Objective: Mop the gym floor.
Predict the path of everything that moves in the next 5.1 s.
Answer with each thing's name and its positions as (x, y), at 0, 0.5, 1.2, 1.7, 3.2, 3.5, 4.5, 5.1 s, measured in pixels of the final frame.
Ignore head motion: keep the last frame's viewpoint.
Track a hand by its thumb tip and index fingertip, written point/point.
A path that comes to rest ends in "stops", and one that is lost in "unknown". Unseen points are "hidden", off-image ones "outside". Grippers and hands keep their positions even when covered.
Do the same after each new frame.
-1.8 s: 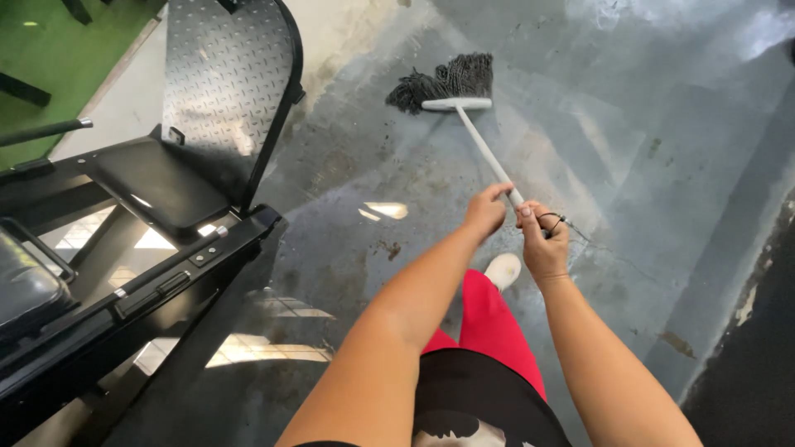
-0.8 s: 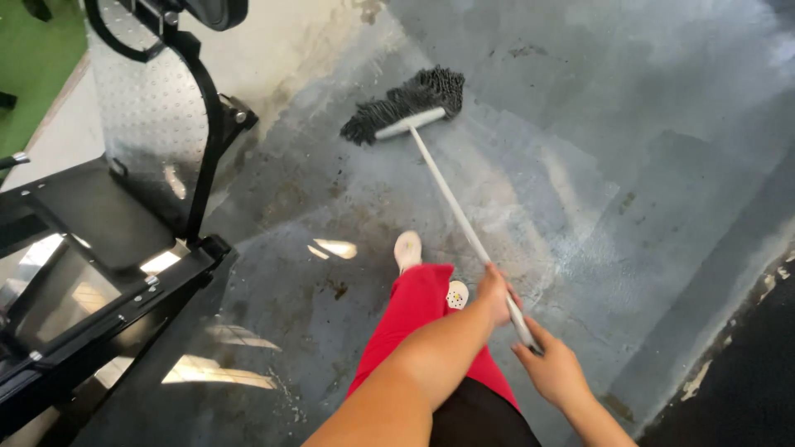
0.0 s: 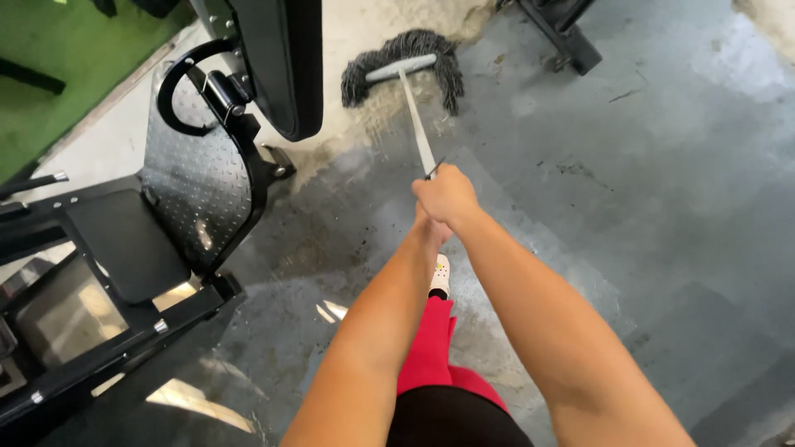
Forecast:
gray string mop: (416, 120) (467, 144) (467, 115) outside outside outside outside outside
left hand: (438, 186)/(451, 184) (533, 218)/(541, 231) (536, 195)/(530, 201) (410, 21)/(420, 35) (564, 51)/(564, 54) outside outside outside
right hand: (424, 189)/(438, 182) (580, 278)/(570, 259) (570, 228)/(568, 216) outside (604, 38)/(596, 39) outside unknown

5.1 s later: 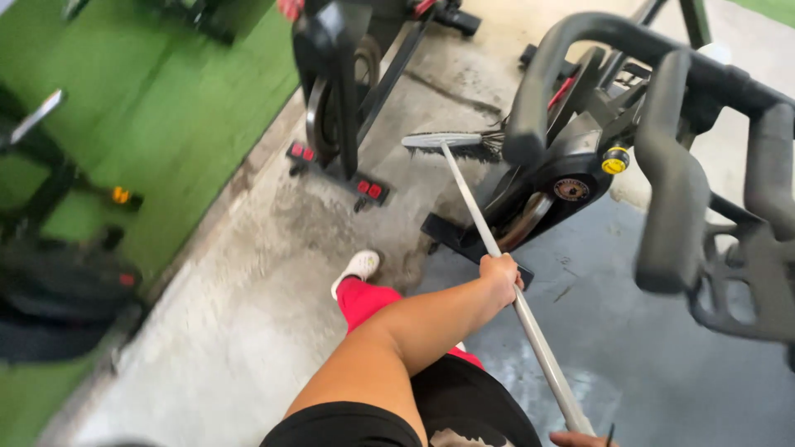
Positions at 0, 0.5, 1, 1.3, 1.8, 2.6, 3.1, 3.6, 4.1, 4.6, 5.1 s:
gray string mop: (482, 227) (402, 208) (392, 175) (394, 141) (373, 206) (314, 160) (242, 171) (233, 203) (192, 210) (131, 159) (111, 153)
left hand: (507, 255)/(507, 260) (419, 253)/(413, 252) (391, 230)/(382, 214) (383, 187)/(400, 175) (352, 293)/(382, 271) (337, 220)/(328, 217) (265, 240)/(259, 236) (247, 277)/(258, 273) (232, 252)/(243, 251) (118, 211)/(124, 212) (108, 178)/(111, 180)

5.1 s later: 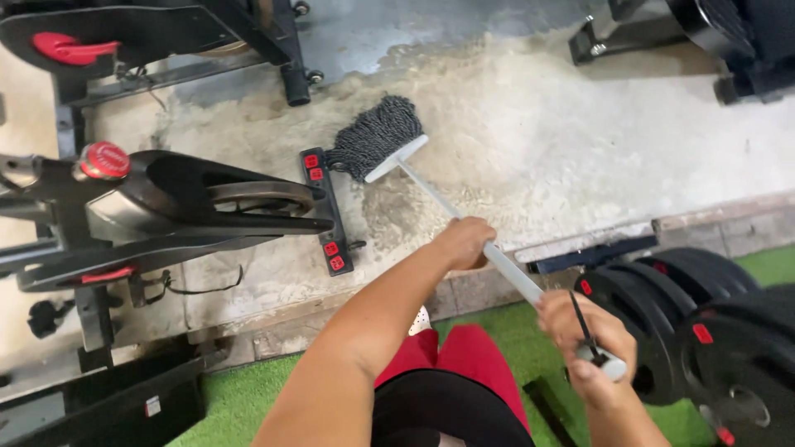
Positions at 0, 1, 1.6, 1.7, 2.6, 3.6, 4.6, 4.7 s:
gray string mop: (441, 201) (469, 296) (447, 248) (437, 218) (448, 213) (535, 227) (545, 53) (545, 58)
left hand: (486, 254)/(485, 250) (476, 297)/(483, 296) (474, 298)/(469, 290) (453, 260)/(453, 260) (497, 293)/(509, 272) (535, 279)/(543, 259) (552, 107)/(557, 82) (552, 111)/(563, 83)
right hand: (586, 364)/(570, 350) outside outside (502, 412)/(510, 411) (553, 358)/(549, 335) (584, 351)/(597, 363) (652, 66)/(649, 74) (705, 61)/(691, 73)

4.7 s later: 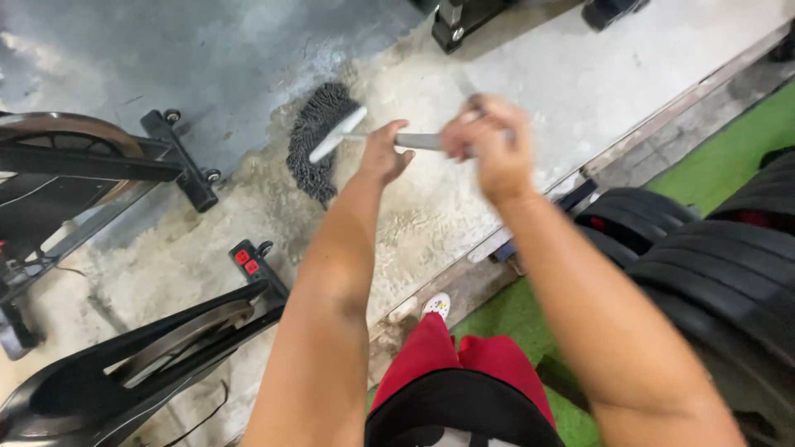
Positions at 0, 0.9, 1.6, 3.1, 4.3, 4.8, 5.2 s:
gray string mop: (356, 137) (632, 65) (328, 255) (390, 206) (475, 45) outside outside
left hand: (412, 152)/(407, 124) (636, 73)/(628, 82) (354, 241)/(354, 229) (420, 190)/(422, 181) (520, 85)/(528, 73) outside (546, 64)/(555, 58)
right hand: (465, 126)/(460, 140) outside (300, 164)/(338, 184) (365, 240)/(391, 235) outside outside outside

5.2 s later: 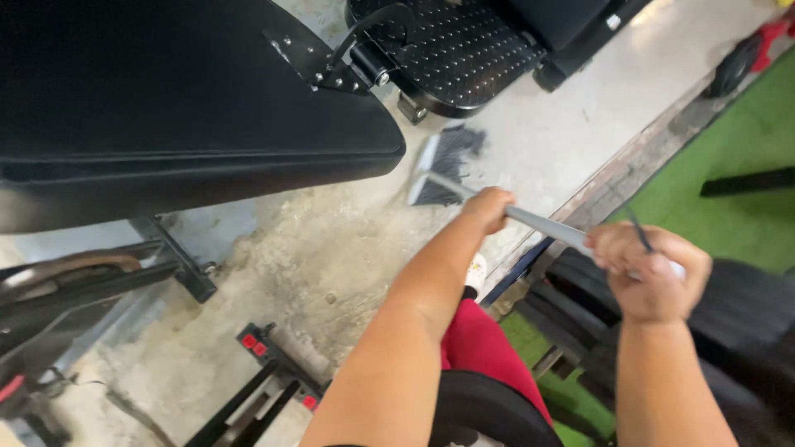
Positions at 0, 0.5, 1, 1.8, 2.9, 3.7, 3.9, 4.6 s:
gray string mop: (465, 192) (322, 261) (434, 212) (508, 203) (565, 145) outside outside (694, 40)
left hand: (503, 216)/(510, 212) (374, 267)/(355, 252) (490, 231)/(466, 208) (548, 274)/(549, 275) (578, 198)/(581, 190) outside outside (673, 107)/(680, 106)
right hand: (656, 263)/(628, 278) (416, 297)/(410, 300) (590, 248)/(582, 259) (662, 327)/(668, 331) outside outside outside outside

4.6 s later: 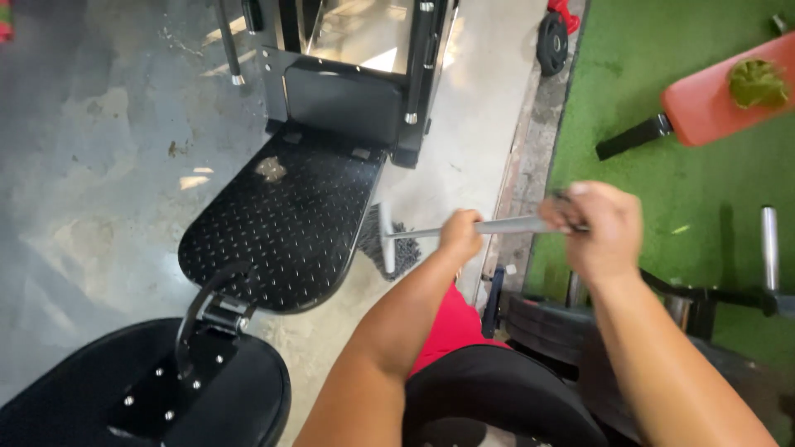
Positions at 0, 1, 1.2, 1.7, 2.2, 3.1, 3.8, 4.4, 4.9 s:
gray string mop: (429, 232) (490, 113) (455, 177) (390, 319) outside outside outside outside outside
left hand: (475, 230)/(481, 226) (531, 150)/(533, 152) (507, 187)/(512, 185) (454, 286)/(456, 282) (364, 406)/(368, 402) outside outside outside outside
right hand: (579, 191)/(584, 223) (605, 132)/(608, 168) (606, 150)/(606, 197) (529, 293)/(536, 321) (378, 439)/outside outside outside outside outside

